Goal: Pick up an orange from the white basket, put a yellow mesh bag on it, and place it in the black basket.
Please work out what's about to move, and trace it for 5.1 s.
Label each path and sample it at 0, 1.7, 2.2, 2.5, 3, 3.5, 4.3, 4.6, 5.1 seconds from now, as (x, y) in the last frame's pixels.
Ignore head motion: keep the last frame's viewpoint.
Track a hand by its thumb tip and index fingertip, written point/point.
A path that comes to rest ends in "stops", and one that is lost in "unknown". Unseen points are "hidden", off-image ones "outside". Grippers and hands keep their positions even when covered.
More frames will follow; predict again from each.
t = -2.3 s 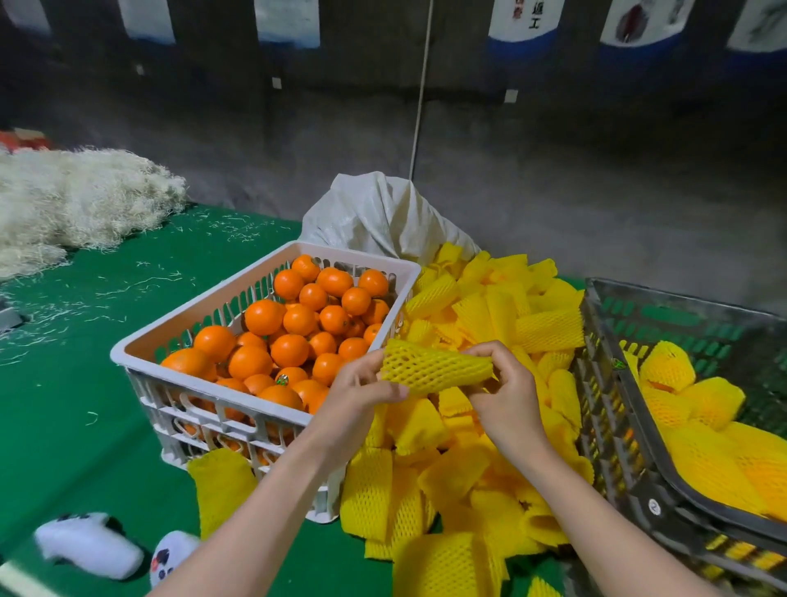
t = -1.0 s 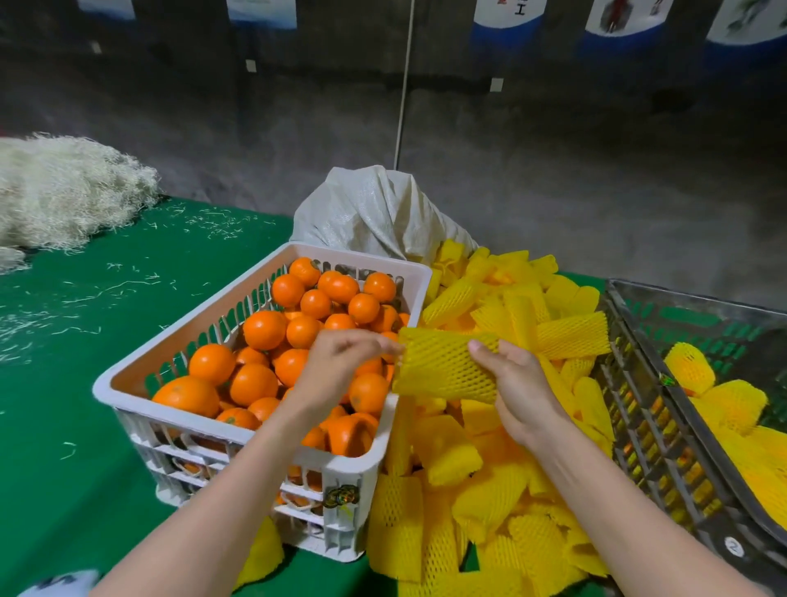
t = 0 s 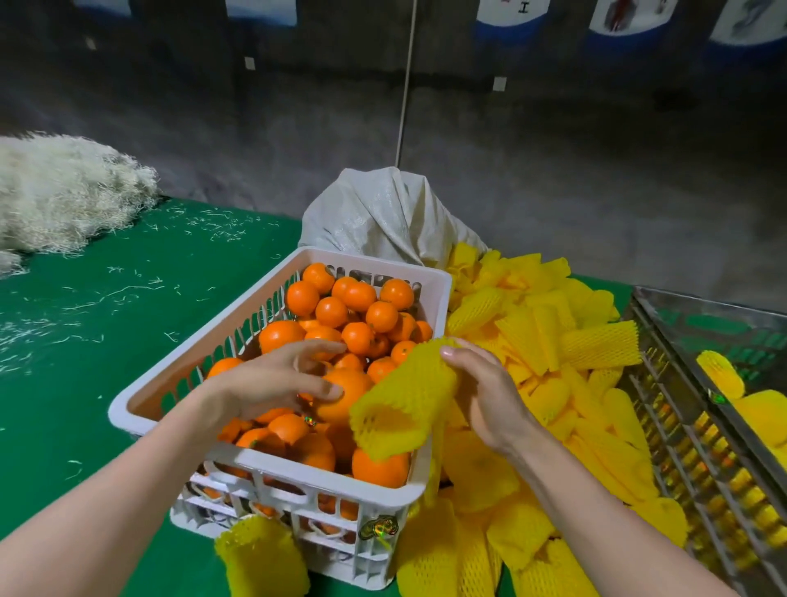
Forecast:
yellow foam mesh bag: (403, 400) hidden (541, 426) (544, 423) (562, 430) (609, 377) outside outside hidden
orange: (343, 394) hidden (540, 422) (554, 438) (578, 445) (635, 387) hidden hidden hidden

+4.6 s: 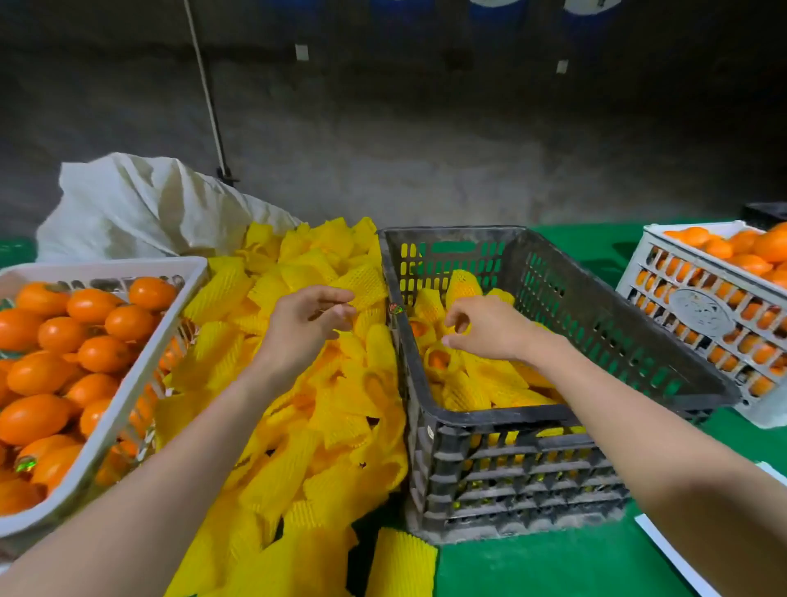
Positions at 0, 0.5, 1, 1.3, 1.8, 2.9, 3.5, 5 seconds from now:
yellow foam mesh bag: hidden hidden (211, 331) (86, 388) (4, 428) (115, 425) (158, 407) (180, 373)
orange: hidden hidden hidden hidden (6, 372) (87, 340) (151, 341) (183, 381)
left hand: (342, 304)/(352, 296) (184, 361)/(193, 352) (181, 352)/(198, 359) (95, 388)/(92, 387) (6, 360)/outside (93, 348)/(120, 325) (136, 335)/(169, 328) (139, 332)/(160, 367)
right hand: (440, 339)/(446, 325) (357, 369)/(357, 360) (236, 347)/(240, 328) (88, 375)/(86, 335) (29, 390)/(27, 384) (75, 366)/(50, 365) (151, 332)/(169, 360) (210, 339)/(185, 342)

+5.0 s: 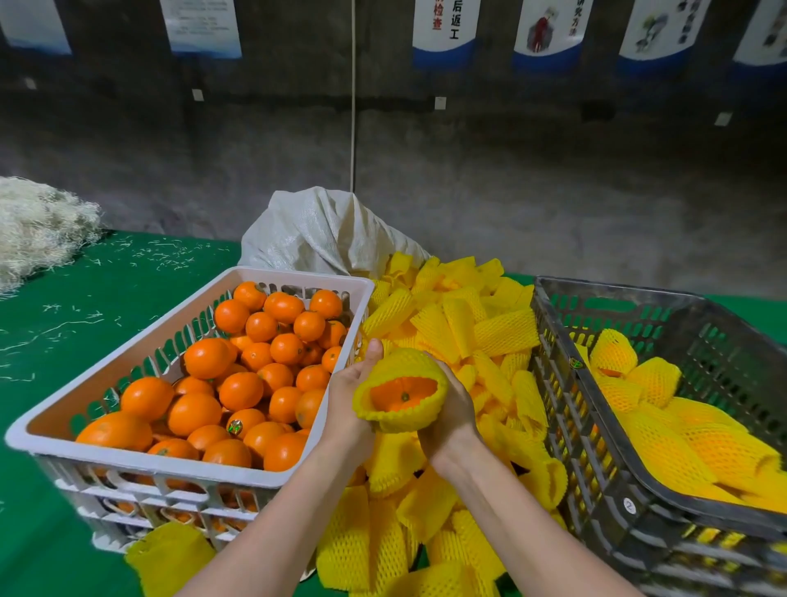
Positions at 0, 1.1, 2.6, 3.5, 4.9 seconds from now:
yellow foam mesh bag: (401, 385) (404, 400) (576, 342) hidden hidden
left hand: (374, 342)/(400, 378) (392, 339)/(396, 363) (632, 424)/(631, 422) (472, 372)/(485, 360) (324, 370)/(311, 354)
right hand: (420, 359)/(405, 359) (423, 371)/(404, 363) (574, 358)/(578, 326) (455, 336)/(446, 316) (362, 321)/(367, 325)

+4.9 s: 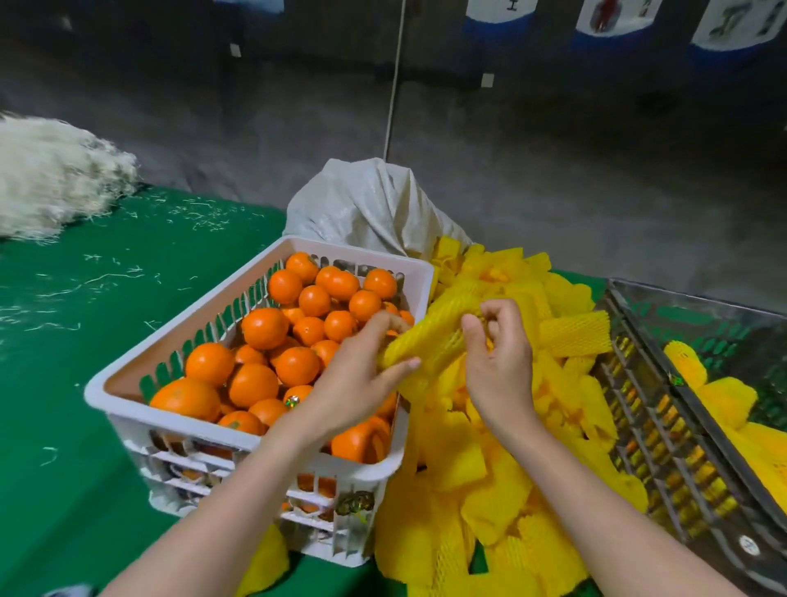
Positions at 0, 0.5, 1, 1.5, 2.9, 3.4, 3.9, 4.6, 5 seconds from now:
yellow foam mesh bag: (430, 338) (362, 346) (466, 370) (506, 446) (520, 405) (511, 404) (530, 401) (546, 395) (540, 409)
orange: (360, 439) (367, 439) (366, 356) (446, 367) (513, 375) (503, 385) (522, 390) (539, 386) (538, 399)
left hand: (419, 361)/(407, 342) (365, 461)/(363, 414) (379, 363)/(375, 326) (450, 350)/(450, 351) (476, 352)/(519, 357) (485, 341)/(494, 345) (485, 357)/(499, 375) (489, 326)/(499, 373) (502, 335)/(511, 364)
right hand: (465, 312)/(471, 318) (399, 329)/(396, 335) (462, 329)/(451, 377) (495, 388)/(486, 389) (555, 336)/(545, 353) (524, 344)/(488, 359) (539, 344)/(501, 373) (538, 344)/(511, 354) (539, 359)/(526, 367)

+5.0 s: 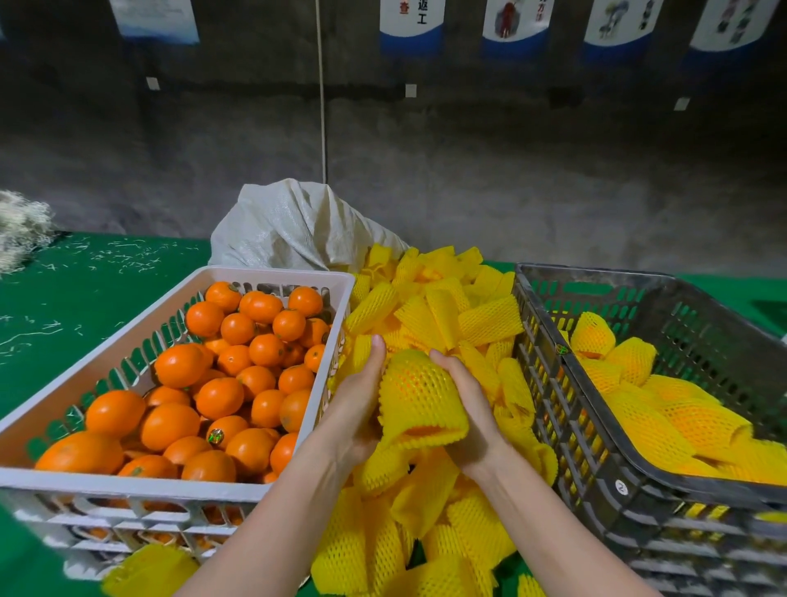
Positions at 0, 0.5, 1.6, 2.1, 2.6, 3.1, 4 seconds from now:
yellow foam mesh bag: (419, 399) (417, 392) (435, 391) (647, 317) (650, 365) (626, 376) (626, 376)
orange: (417, 390) (418, 388) (433, 388) (651, 317) (651, 367) (636, 384) (636, 384)
left hand: (385, 335)/(408, 361) (411, 344)/(432, 360) (403, 336)/(405, 339) (586, 344)/(596, 335) (641, 412)/(635, 388) (460, 325)/(465, 318) (373, 394)/(351, 390)
right hand: (423, 352)/(403, 362) (446, 336)/(457, 361) (426, 369)/(425, 345) (629, 288)/(630, 280) (620, 387)/(627, 347) (524, 359)/(515, 347) (397, 356)/(382, 323)

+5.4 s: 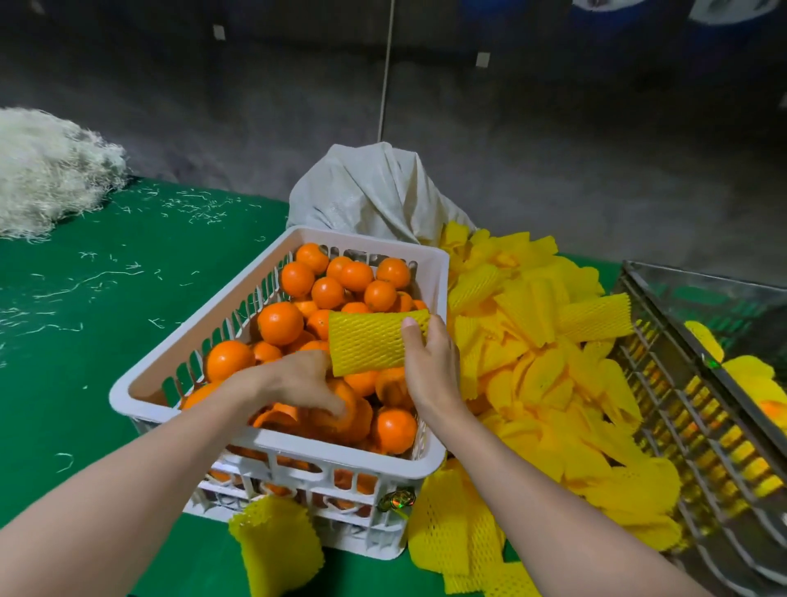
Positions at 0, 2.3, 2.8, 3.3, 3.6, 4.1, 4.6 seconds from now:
yellow foam mesh bag: (375, 340) (598, 438) (579, 409) (589, 405) (592, 411) (600, 413) (604, 404)
orange: (333, 409) (619, 426) (601, 407) (625, 407) (630, 426) (643, 422) (653, 422)
right hand: (406, 313)/(407, 335) (600, 356)/(618, 397) (586, 379)/(570, 395) (598, 367)/(576, 372) (599, 365)/(579, 371) (645, 366)/(612, 382) (647, 376)/(630, 348)

